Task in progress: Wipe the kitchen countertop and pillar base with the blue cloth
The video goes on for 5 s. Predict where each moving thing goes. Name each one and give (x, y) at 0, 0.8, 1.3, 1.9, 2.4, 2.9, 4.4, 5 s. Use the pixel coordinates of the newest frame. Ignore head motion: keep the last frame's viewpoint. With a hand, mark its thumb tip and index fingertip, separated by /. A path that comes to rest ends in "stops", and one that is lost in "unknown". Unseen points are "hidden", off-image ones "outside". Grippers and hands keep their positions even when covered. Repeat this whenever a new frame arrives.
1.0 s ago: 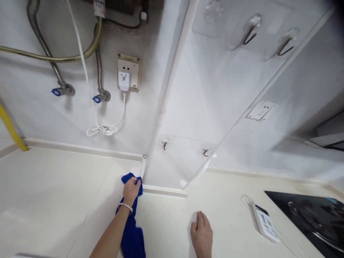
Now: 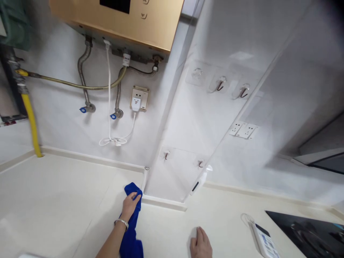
blue cloth: (131, 226) (133, 226) (136, 222) (134, 224) (134, 227) (135, 225) (132, 228) (134, 224)
left hand: (140, 194)/(140, 194) (144, 180)/(144, 180) (146, 173)/(145, 173) (143, 185)/(143, 186) (141, 188)/(141, 189) (144, 177)/(143, 178) (143, 184)/(141, 187) (145, 175)/(143, 178)

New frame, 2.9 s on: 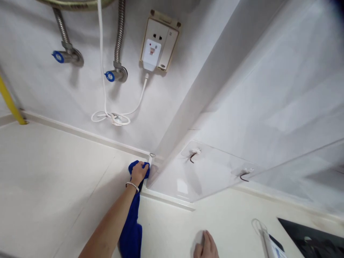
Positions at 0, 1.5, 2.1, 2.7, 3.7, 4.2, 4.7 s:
blue cloth: (132, 217) (128, 224) (132, 216) (129, 220) (127, 229) (130, 221) (126, 226)
left hand: (148, 164)/(146, 165) (145, 174)/(143, 176) (149, 163)/(146, 165) (146, 173)/(143, 175) (146, 173)/(144, 176) (149, 162)/(146, 165) (145, 176)/(143, 177)

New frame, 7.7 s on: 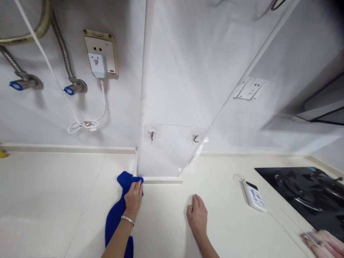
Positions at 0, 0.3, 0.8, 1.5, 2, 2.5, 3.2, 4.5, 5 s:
blue cloth: (116, 214) (120, 212) (124, 209) (139, 202) (143, 198) (140, 207) (176, 237) (153, 223) (168, 211)
left hand: (141, 185)/(141, 180) (148, 183)/(149, 179) (155, 184)/(156, 179) (176, 182)/(177, 179) (171, 183)/(175, 179) (170, 198)/(172, 194) (153, 191)/(156, 191) (122, 191)/(115, 182) (122, 191)/(115, 182)
right hand: (192, 206)/(193, 196) (192, 206)/(193, 196) (192, 206)/(193, 196) (193, 205)/(193, 194) (193, 205)/(193, 193) (187, 199)/(185, 191) (204, 209)/(199, 206) (156, 194)/(154, 199) (200, 186)/(198, 185)

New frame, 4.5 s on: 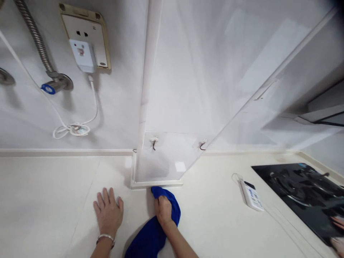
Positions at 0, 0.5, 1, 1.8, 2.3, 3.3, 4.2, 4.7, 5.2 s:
blue cloth: (152, 231) (168, 218) (160, 225) (151, 232) (157, 227) (151, 237) (148, 237) (150, 234) (151, 232)
right hand: (155, 199)/(153, 204) (201, 191)/(198, 189) (175, 188)/(172, 183) (149, 188)/(146, 187) (174, 186)/(171, 183) (147, 191)/(143, 190) (136, 191)/(133, 189) (150, 189)/(146, 188) (154, 189)/(152, 187)

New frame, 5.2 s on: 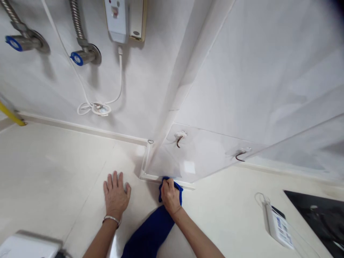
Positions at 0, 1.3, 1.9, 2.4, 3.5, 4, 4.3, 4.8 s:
blue cloth: (154, 226) (168, 219) (159, 224) (155, 228) (155, 228) (159, 227) (155, 229) (156, 228)
right hand: (164, 185)/(162, 181) (217, 200)/(213, 197) (173, 186)/(170, 182) (158, 182)/(154, 185) (156, 181)/(154, 185) (170, 185)/(168, 188) (153, 181)/(152, 186) (160, 183)/(158, 185)

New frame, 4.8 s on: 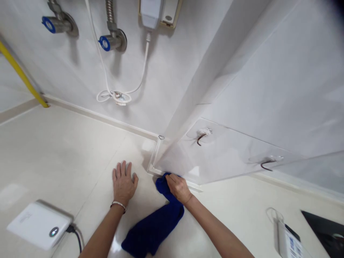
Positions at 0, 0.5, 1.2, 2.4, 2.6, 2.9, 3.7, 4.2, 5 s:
blue cloth: (159, 221) (155, 222) (159, 221) outside outside (185, 241) (181, 201) (183, 207) (172, 198)
left hand: (134, 175)/(130, 164) (134, 175)/(130, 164) (135, 177)/(134, 168) (187, 249)/(184, 238) (186, 244)/(182, 229) (179, 224)/(180, 217) (173, 176)/(178, 175) (182, 187)/(189, 183) (142, 163)/(138, 153)
right hand: (167, 179)/(165, 181) (156, 173)/(153, 177) (190, 210)/(184, 207) (207, 257)/(202, 236) (204, 248)/(189, 248) (203, 226)/(193, 230) (201, 184)/(198, 182) (200, 184)/(198, 182) (182, 193)/(185, 178)

